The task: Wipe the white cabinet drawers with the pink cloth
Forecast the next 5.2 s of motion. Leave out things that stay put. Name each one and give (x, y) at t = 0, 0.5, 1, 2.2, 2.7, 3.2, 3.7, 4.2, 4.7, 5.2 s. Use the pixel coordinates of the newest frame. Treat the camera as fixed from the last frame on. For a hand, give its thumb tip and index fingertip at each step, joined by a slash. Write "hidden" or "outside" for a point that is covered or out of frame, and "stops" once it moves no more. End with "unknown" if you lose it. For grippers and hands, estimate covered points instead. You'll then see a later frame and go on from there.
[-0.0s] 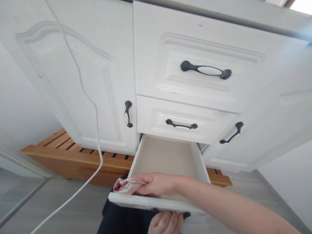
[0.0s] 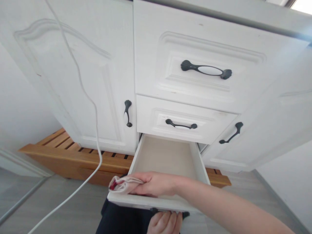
pink cloth: (123, 185) (125, 207) (200, 212) hidden (203, 149) (147, 141) (145, 142) (200, 151) (188, 164) (145, 145)
white drawer with black handle: (165, 178) (164, 181) (165, 185) (169, 149) stops
left hand: (178, 215)/(181, 216) (176, 219)/(180, 215) (176, 226)/(181, 220) (172, 161)/(176, 151) (162, 178)/(167, 168) (152, 195)/(154, 183) (149, 194)/(152, 184) (152, 195)/(153, 184) stops
right hand: (129, 197)/(114, 187) (137, 220)/(121, 222) (205, 225)/(194, 197) unknown

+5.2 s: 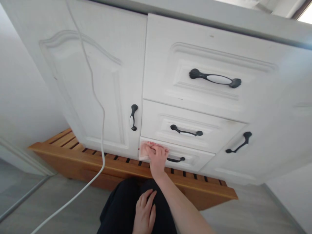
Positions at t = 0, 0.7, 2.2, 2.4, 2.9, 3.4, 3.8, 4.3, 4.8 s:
pink cloth: (149, 150) (185, 163) (142, 163) (151, 164) (191, 170) (189, 178) (164, 162) (195, 182) (194, 221)
left hand: (152, 206)/(155, 193) (151, 205)/(154, 192) (150, 205)/(154, 193) (149, 205)/(154, 192) (150, 204)/(154, 192) (150, 204)/(154, 193) (149, 204)/(153, 193) (150, 204)/(154, 193) (160, 206)/(161, 197)
right hand: (150, 153)/(146, 147) (190, 165)/(185, 156) (141, 164)/(141, 163) (151, 165)/(149, 163) (190, 171)/(186, 168) (193, 179)/(188, 174) (160, 162)/(159, 159) (199, 188)/(194, 178) (205, 222)/(190, 216)

